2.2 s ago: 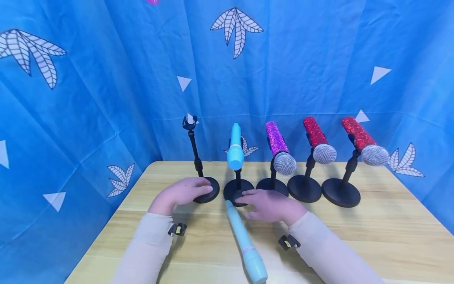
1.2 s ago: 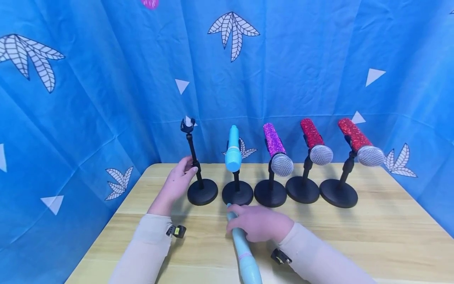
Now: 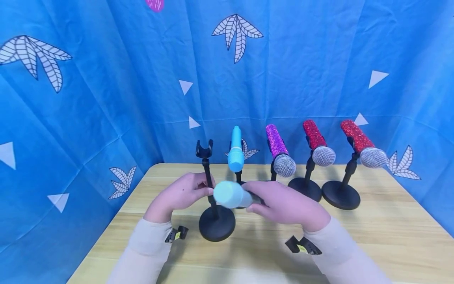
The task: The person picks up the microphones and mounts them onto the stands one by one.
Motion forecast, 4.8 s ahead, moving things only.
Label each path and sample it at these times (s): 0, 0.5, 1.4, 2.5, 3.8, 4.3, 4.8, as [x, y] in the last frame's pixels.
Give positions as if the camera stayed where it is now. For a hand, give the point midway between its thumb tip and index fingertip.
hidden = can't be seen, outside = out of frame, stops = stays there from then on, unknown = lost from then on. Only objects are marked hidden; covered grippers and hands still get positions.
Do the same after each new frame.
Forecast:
pale turquoise microphone with pink ring: [240, 197] [264, 162] [270, 152] [261, 144] [253, 182] [254, 180] [255, 179]
black microphone stand: [211, 196] [236, 209] [253, 220] [253, 220] [252, 233] [252, 231] [252, 229]
left hand: [211, 191] [236, 206] [254, 220] [255, 220] [252, 215] stops
right hand: [240, 202] [259, 175] [262, 153] [248, 153] [242, 173] [243, 173] [245, 176]

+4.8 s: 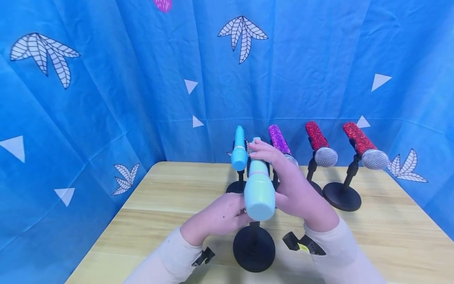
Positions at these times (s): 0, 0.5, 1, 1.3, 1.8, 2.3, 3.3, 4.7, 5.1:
pale turquoise microphone with pink ring: [259, 177] [259, 177] [259, 177] [259, 178] [258, 178] [258, 177] [258, 185] [256, 202] [255, 203]
black microphone stand: [255, 227] [254, 227] [255, 228] [255, 228] [255, 229] [255, 229] [254, 236] [252, 251] [252, 251]
right hand: [250, 174] [262, 176] [258, 221] [262, 245] [261, 249] [261, 249] [257, 245] stops

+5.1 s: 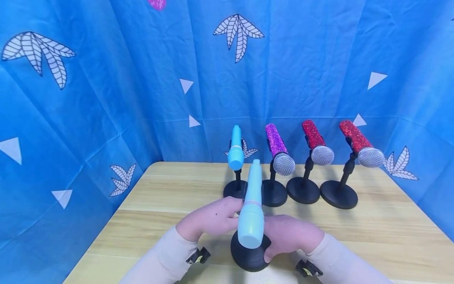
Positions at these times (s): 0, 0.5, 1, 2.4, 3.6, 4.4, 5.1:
pale turquoise microphone with pink ring: [253, 203] [252, 203] [253, 203] [255, 203] [246, 211] [195, 163] [195, 147]
black microphone stand: [250, 252] [250, 253] [250, 252] [247, 247] [245, 249] [202, 196] [202, 175]
left hand: [252, 220] [254, 218] [248, 215] [243, 231] [232, 267] [201, 215] [202, 193]
right hand: [256, 246] [257, 246] [259, 248] [262, 251] [258, 256] [209, 210] [209, 189]

